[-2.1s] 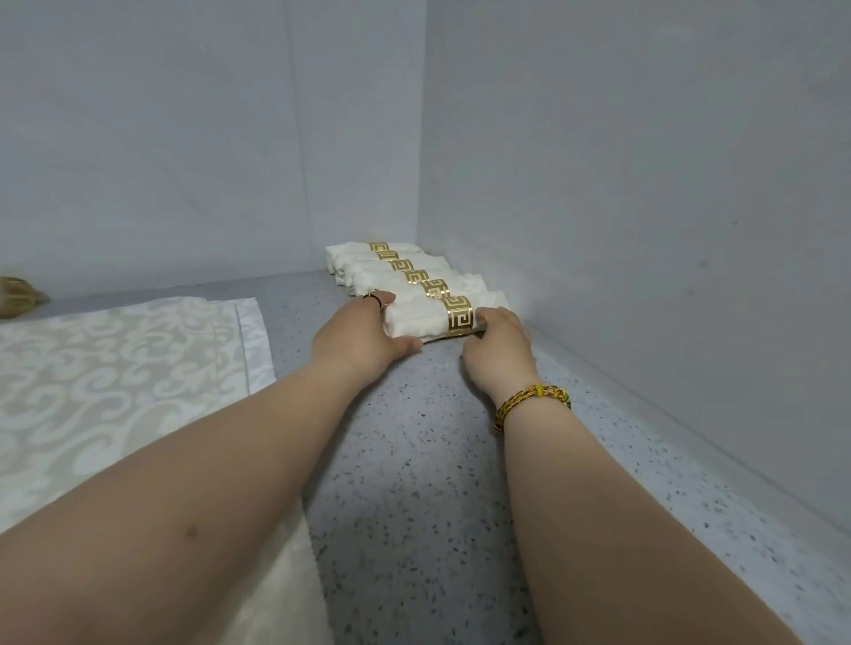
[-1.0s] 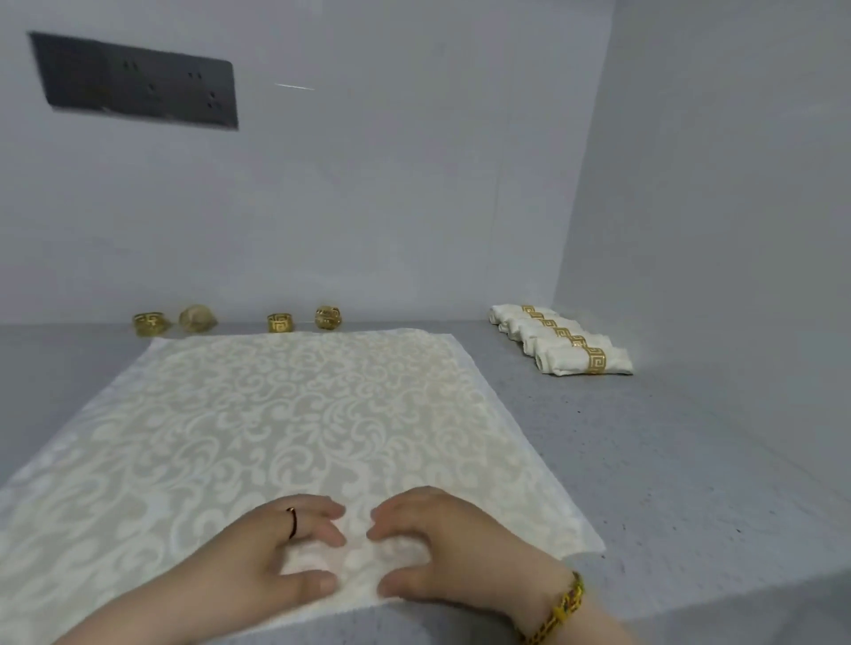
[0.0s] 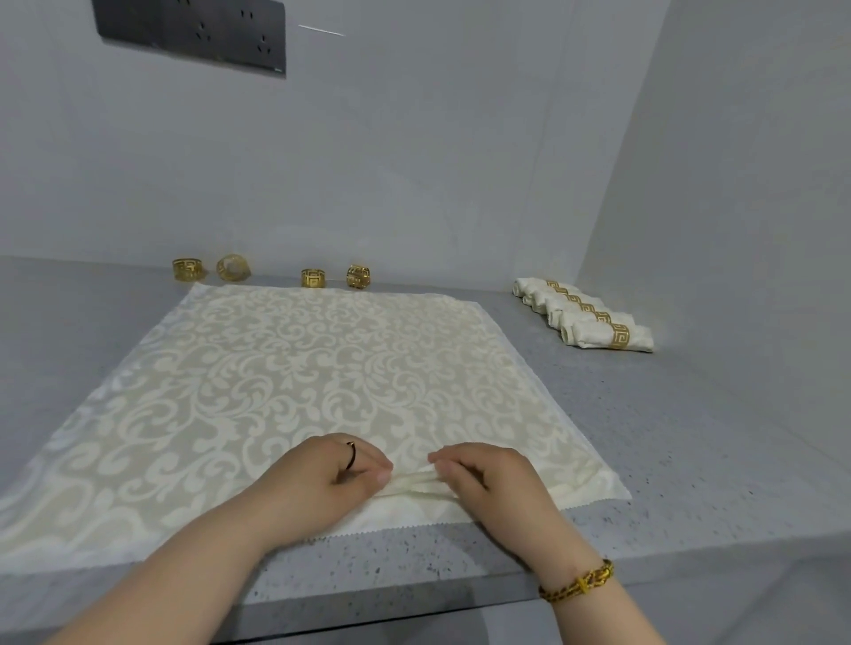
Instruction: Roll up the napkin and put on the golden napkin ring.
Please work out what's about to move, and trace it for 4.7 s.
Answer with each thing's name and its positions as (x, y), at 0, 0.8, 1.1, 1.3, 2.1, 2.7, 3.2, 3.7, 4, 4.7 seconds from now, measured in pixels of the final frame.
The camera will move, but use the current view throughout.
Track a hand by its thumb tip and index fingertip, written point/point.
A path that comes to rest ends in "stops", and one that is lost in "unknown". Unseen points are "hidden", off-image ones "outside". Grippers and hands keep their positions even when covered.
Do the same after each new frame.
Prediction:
cream patterned cloth napkin: (319, 379) (339, 376) (337, 381) (339, 379) (328, 381) (329, 382) (333, 383) (329, 383) (327, 384) (330, 376)
left hand: (394, 469)/(402, 493) (280, 448)/(296, 447) (208, 479)/(142, 477) (169, 446)/(145, 463) (335, 480)/(346, 404) (308, 499)/(299, 519) (281, 440)/(288, 430) (221, 467)/(226, 466) (184, 497)/(214, 494) (212, 439)/(204, 435)
right hand: (437, 450)/(422, 447) (511, 451)/(495, 445) (553, 444)/(550, 456) (543, 434)/(545, 442) (518, 432)/(518, 439) (361, 506)/(340, 508) (444, 445)/(428, 449) (447, 437)/(437, 439) (455, 466)/(459, 483) (447, 432)/(444, 434)

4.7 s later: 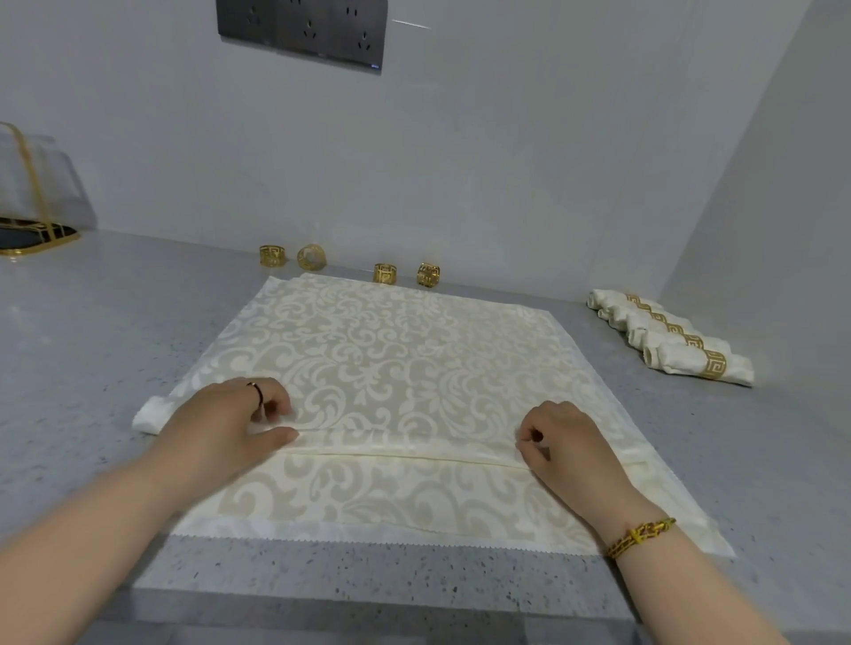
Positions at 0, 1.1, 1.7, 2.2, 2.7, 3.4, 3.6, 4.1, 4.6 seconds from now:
cream patterned cloth napkin: (402, 375) (406, 370) (403, 374) (402, 381) (399, 389) (397, 411) stops
left hand: (297, 426)/(292, 422) (282, 406)/(288, 414) (285, 405)/(283, 428) (310, 448)/(305, 427) (296, 406)/(303, 394) (298, 432)/(300, 443) (304, 422)/(308, 421) (306, 428)/(313, 441) (307, 433)/(313, 436)
right hand: (522, 450)/(521, 452) (534, 421)/(531, 430) (548, 411)/(528, 407) (521, 461)/(519, 453) (527, 428)/(520, 420) (550, 441)/(541, 454) (542, 427)/(533, 422) (518, 444)/(507, 423) (518, 433)/(554, 463)

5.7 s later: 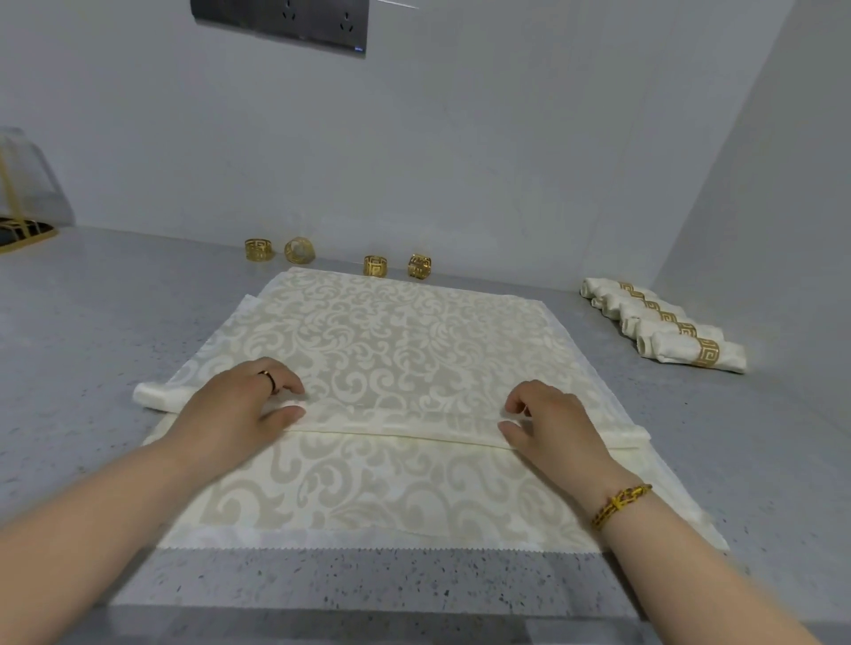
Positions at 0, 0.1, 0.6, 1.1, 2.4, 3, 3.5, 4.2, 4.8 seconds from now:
cream patterned cloth napkin: (394, 396) (394, 394) (393, 402) (395, 405) (396, 416) (396, 409) (395, 414) (387, 428) (388, 426)
left hand: (299, 402)/(304, 385) (306, 406)/(307, 408) (301, 406)/(312, 390) (322, 429)/(319, 402) (308, 409)/(321, 401) (293, 401)/(310, 379) (294, 391)/(297, 372) (297, 399)/(302, 399) (308, 422)/(311, 402)
right hand: (501, 409)/(501, 405) (509, 408)/(507, 410) (502, 429)/(496, 424) (491, 444)/(495, 427) (517, 417)/(510, 427) (512, 423)/(498, 405) (527, 414)/(518, 406) (537, 422)/(516, 416) (520, 437)/(514, 419)

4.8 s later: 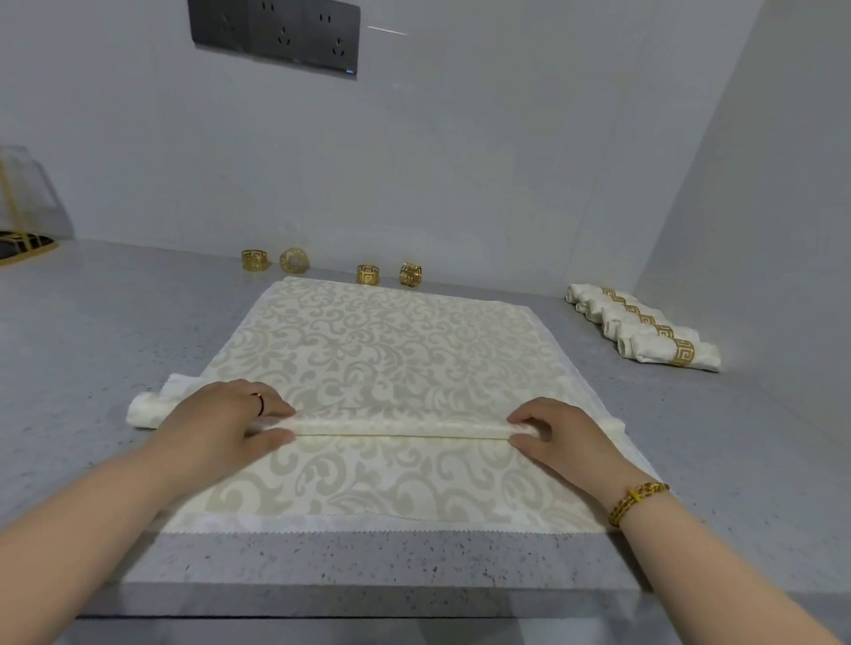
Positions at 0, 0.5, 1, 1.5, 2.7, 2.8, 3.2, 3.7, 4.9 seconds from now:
cream patterned cloth napkin: (380, 423) (379, 428) (378, 422) (378, 418) (389, 420) (387, 419) (395, 421) (408, 424) (457, 415)
left hand: (304, 419)/(307, 402) (295, 397)/(303, 385) (306, 394)/(310, 405) (314, 391)/(320, 394) (329, 399)/(335, 383) (325, 400)/(324, 388) (230, 420)/(198, 417) (217, 366)/(221, 354) (411, 389)/(423, 363)
right hand: (504, 431)/(499, 415) (509, 409)/(504, 399) (520, 402)/(502, 402) (489, 410)/(486, 412) (348, 419)/(316, 400) (341, 423)/(307, 401) (332, 425)/(303, 402) (328, 437)/(285, 406) (449, 425)/(445, 393)

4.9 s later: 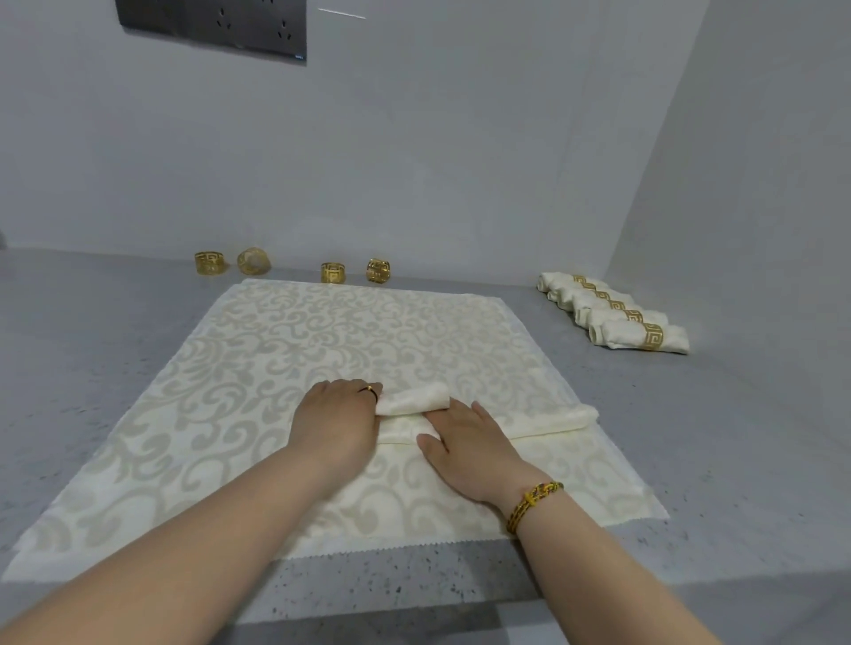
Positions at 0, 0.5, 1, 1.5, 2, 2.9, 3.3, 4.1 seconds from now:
cream patterned cloth napkin: (425, 416) (440, 422) (440, 429) (444, 422) (406, 406) (383, 420) (377, 428) (366, 439)
left hand: (375, 393)/(388, 364) (431, 422)/(426, 383) (436, 399)/(445, 375) (431, 401)/(441, 383) (399, 395)/(399, 360) (338, 483)/(358, 433) (354, 415)/(376, 375) (345, 411)/(351, 412)
right hand: (417, 428)/(413, 393) (459, 416)/(439, 380) (544, 407)/(548, 408) (496, 358)/(494, 362) (424, 383)/(409, 349) (424, 401)/(406, 377) (419, 435)/(406, 391) (419, 410)/(400, 413)

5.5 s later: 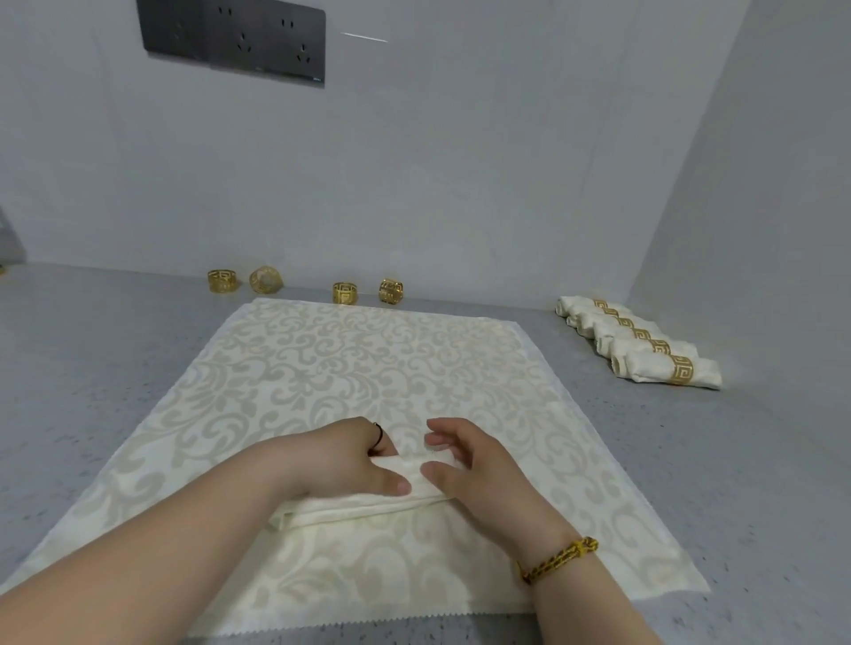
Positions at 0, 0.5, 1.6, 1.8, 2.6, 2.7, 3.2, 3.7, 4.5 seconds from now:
cream patterned cloth napkin: (372, 492) (340, 450) (253, 392) (247, 393) (322, 418) (325, 421) (325, 433) (333, 440) (374, 404)
golden napkin ring: (344, 293) (344, 293) (342, 286) (348, 275) (410, 366) (410, 365) (399, 370) (389, 400) (355, 406)
left hand: (412, 482)/(402, 475) (383, 430)/(369, 411) (271, 354)/(249, 353) (269, 351)/(248, 350) (358, 378)/(357, 348) (362, 388)/(364, 360) (367, 400)/(385, 383) (378, 416)/(370, 387) (373, 406)/(389, 347)
right hand: (418, 457)/(422, 415) (398, 417)/(395, 416) (354, 290)/(351, 294) (350, 283)/(350, 285) (403, 373)/(409, 352) (407, 375)/(408, 352) (397, 390)/(401, 354) (397, 396)/(387, 400) (419, 388)/(407, 394)

